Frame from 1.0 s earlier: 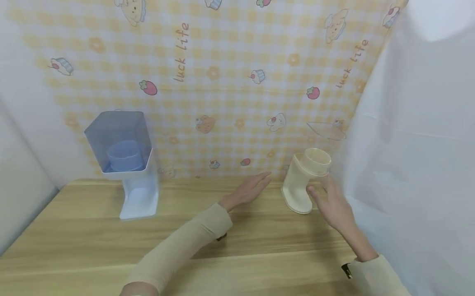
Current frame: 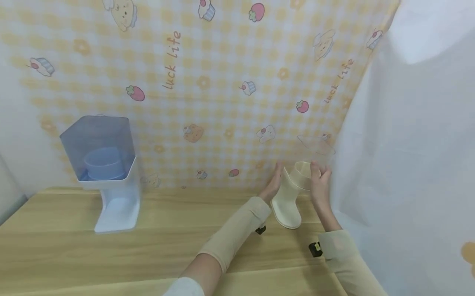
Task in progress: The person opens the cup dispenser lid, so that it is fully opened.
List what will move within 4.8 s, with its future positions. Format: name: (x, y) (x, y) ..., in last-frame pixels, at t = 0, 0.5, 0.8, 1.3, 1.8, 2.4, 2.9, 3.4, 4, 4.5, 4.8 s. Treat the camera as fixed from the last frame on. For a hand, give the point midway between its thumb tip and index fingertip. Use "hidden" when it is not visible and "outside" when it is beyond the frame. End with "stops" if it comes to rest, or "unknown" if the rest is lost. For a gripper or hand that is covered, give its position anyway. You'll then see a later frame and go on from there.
cream cup dispenser stand: (292, 190) (287, 191) (280, 192) (270, 195) (255, 199) (241, 208) (223, 220) (217, 226) stops
clear plastic dispenser lid: (310, 160) (306, 160) (299, 160) (286, 161) (270, 164) (250, 170) (231, 179) (225, 185) stops
left hand: (279, 162) (276, 172) (269, 178) (256, 172) (240, 186) (219, 196) (197, 212) (195, 223) (203, 216) (207, 215) (208, 216)
right hand: (324, 163) (315, 163) (309, 162) (298, 165) (280, 166) (259, 171) (240, 180) (236, 181) (230, 181) (227, 180) (226, 181)

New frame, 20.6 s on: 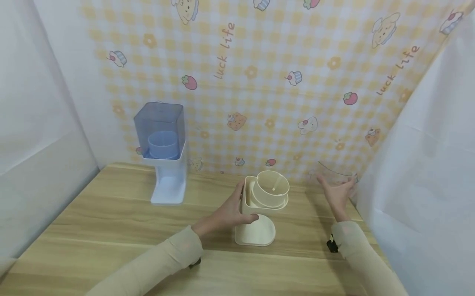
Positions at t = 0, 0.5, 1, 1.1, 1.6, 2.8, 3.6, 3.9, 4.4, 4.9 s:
cream cup dispenser stand: (261, 207) (261, 207) (262, 207) (262, 207) (261, 207) (266, 207) (266, 211) (269, 200) (283, 180) (288, 173)
left hand: (253, 199) (253, 198) (253, 198) (253, 198) (252, 197) (242, 226) (243, 201) (249, 176) (267, 155) (274, 149)
right hand: (336, 176) (334, 183) (335, 188) (335, 188) (346, 183) (266, 160) (270, 177) (281, 172) (298, 156) (303, 147)

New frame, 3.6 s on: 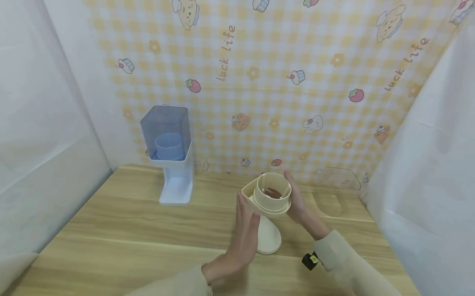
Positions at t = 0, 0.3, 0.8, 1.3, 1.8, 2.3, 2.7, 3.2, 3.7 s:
cream cup dispenser stand: (267, 210) (271, 200) (286, 180) (292, 173) stops
left hand: (245, 200) (251, 176) (270, 154) (278, 149) (281, 151) (282, 152) (265, 165) (239, 184) unknown
right hand: (272, 176) (284, 171) (301, 155) (307, 146) (309, 150) (310, 152) (327, 164) (327, 189) unknown

